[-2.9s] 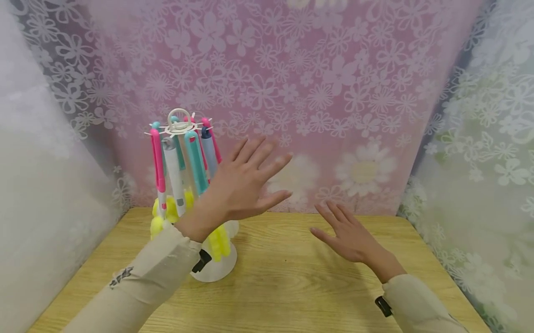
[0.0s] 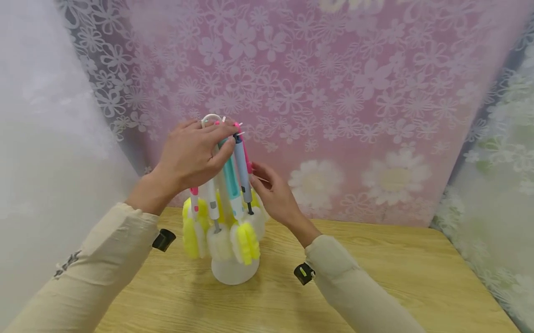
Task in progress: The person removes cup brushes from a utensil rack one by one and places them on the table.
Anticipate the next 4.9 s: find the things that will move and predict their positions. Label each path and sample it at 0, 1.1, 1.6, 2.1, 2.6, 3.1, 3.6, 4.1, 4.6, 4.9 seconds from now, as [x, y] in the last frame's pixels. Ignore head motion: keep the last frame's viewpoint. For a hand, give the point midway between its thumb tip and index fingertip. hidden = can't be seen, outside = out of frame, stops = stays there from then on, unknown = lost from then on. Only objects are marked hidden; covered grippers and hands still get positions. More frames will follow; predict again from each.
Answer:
pink-handled yellow sponge brush: [251, 174] [250, 175] [253, 175] [266, 170] [288, 167] [305, 176] [311, 195] [306, 222] [294, 248] [292, 258]
right hand: [256, 170] [253, 172] [256, 171] [267, 167] [289, 163] [304, 171] [312, 188] [308, 208] [298, 232] [296, 241]

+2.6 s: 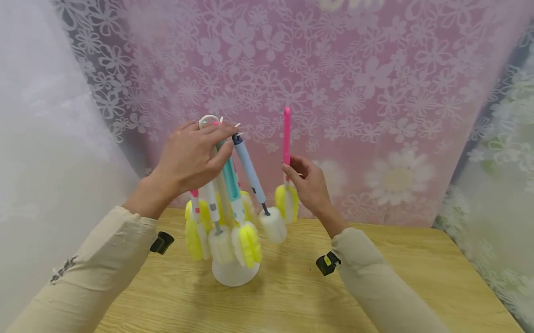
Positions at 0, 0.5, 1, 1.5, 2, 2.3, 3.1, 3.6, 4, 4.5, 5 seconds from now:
pink-handled yellow sponge brush: [287, 168] [303, 177] [311, 197] [306, 223] [295, 250] [293, 260] [289, 272] stops
right hand: [289, 164] [305, 172] [313, 189] [309, 209] [299, 233] [297, 242] [293, 257] [295, 260] [295, 261] [295, 258] [298, 221]

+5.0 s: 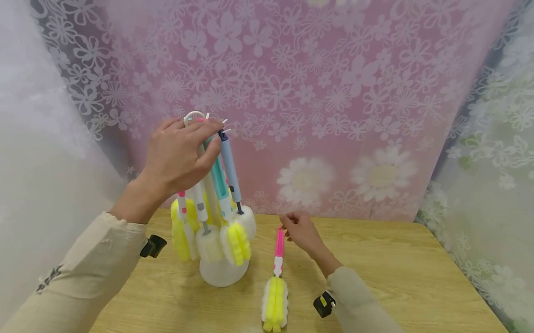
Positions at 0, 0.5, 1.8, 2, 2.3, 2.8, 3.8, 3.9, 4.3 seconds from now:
blue-handled white sponge brush: [235, 188] [235, 188] [238, 187] [240, 185] [253, 178] [279, 167] [309, 207] [310, 214] [307, 253]
right hand: [286, 219] [249, 186] [239, 186] [243, 184] [254, 178] [281, 167] [312, 198] [312, 204] [309, 239]

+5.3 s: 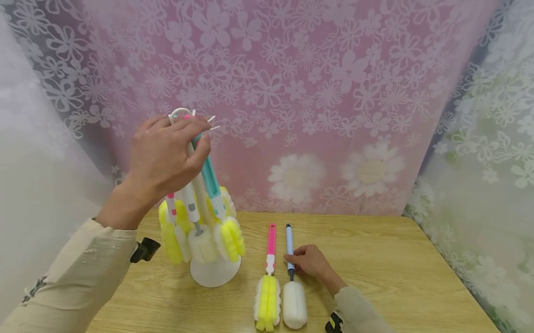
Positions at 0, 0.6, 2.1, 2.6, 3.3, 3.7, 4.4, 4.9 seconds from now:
left hand: [214, 131] [214, 131] [210, 134] [204, 133] [196, 132] [196, 132] [209, 136] [207, 137]
right hand: [293, 258] [292, 259] [302, 248] [305, 237] [286, 222] [263, 204] [221, 182] [220, 182]

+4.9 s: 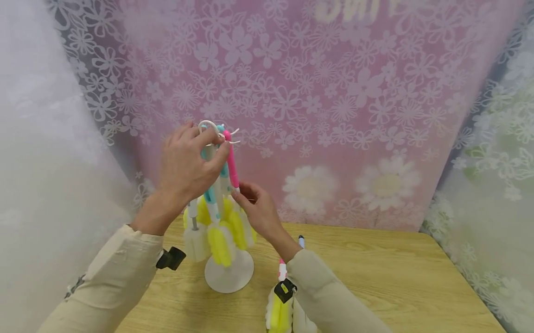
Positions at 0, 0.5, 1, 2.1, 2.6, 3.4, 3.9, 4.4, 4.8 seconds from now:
pink-handled yellow sponge brush: [236, 191] [243, 192] [266, 189] [334, 230] [333, 272] [329, 278] stops
right hand: [238, 189] [244, 189] [265, 185] [332, 219] [331, 262] [327, 270] stops

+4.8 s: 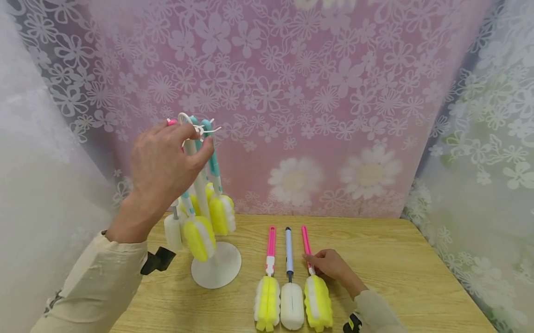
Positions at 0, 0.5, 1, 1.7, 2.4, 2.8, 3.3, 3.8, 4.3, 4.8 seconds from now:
teal-handled yellow sponge brush: [216, 179] [216, 179] [216, 179] [216, 179] [216, 179] [216, 179] [216, 179] [217, 190] stops
left hand: [210, 140] [209, 139] [205, 140] [202, 141] [194, 140] [190, 142] [186, 141] [188, 142] [202, 145] [199, 144]
right hand: [314, 260] [323, 243] [319, 229] [296, 207] [266, 194] [248, 188] [227, 182] [217, 183] [217, 186] [220, 188]

